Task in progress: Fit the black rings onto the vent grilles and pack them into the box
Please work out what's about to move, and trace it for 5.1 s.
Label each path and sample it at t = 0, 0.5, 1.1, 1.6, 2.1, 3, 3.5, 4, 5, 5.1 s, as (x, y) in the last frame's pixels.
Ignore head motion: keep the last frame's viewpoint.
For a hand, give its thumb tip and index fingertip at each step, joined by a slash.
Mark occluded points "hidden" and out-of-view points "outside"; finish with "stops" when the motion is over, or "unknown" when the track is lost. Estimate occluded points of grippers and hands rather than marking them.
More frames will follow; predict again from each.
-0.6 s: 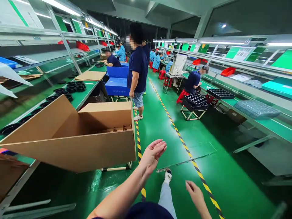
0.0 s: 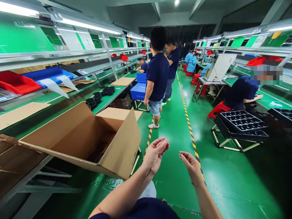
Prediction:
small thin pale strip: hidden (179, 111) (167, 92) (168, 86) (174, 84) (172, 85) (169, 86) hidden hidden hidden
left hand: (167, 144)/(164, 139) (177, 110)/(173, 109) (166, 92)/(163, 92) (167, 86)/(164, 87) (174, 84)/(174, 83) (172, 83)/(171, 85) (169, 85)/(168, 87) (164, 89)/(163, 92) (160, 88)/(159, 90) (159, 89)/(159, 91)
right hand: (182, 156)/(180, 154) (180, 113)/(179, 111) (168, 93)/(168, 95) (170, 85)/(168, 88) (175, 84)/(173, 86) (173, 84)/(171, 87) (171, 85)/(169, 88) (171, 91)/(169, 95) (172, 105)/(171, 107) (172, 105)/(171, 108)

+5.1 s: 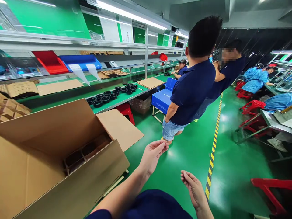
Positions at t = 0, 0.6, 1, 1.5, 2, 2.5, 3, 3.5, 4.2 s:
small thin pale strip: hidden hidden hidden hidden (162, 144) (150, 147) (134, 151) (121, 157) (141, 110)
left hand: (165, 144)/(166, 143) (160, 141)/(161, 140) (158, 140)/(159, 140) (157, 139)/(158, 140) (160, 147)/(159, 143) (148, 150)/(148, 148) (133, 158)/(134, 156) (109, 165)/(111, 162) (138, 144)/(139, 143)
right hand: (185, 174)/(182, 172) (179, 170)/(177, 169) (177, 168)/(175, 168) (175, 167)/(174, 166) (165, 148)/(166, 142) (153, 152)/(153, 146) (138, 156)/(141, 150) (123, 156)/(126, 150) (142, 109)/(143, 109)

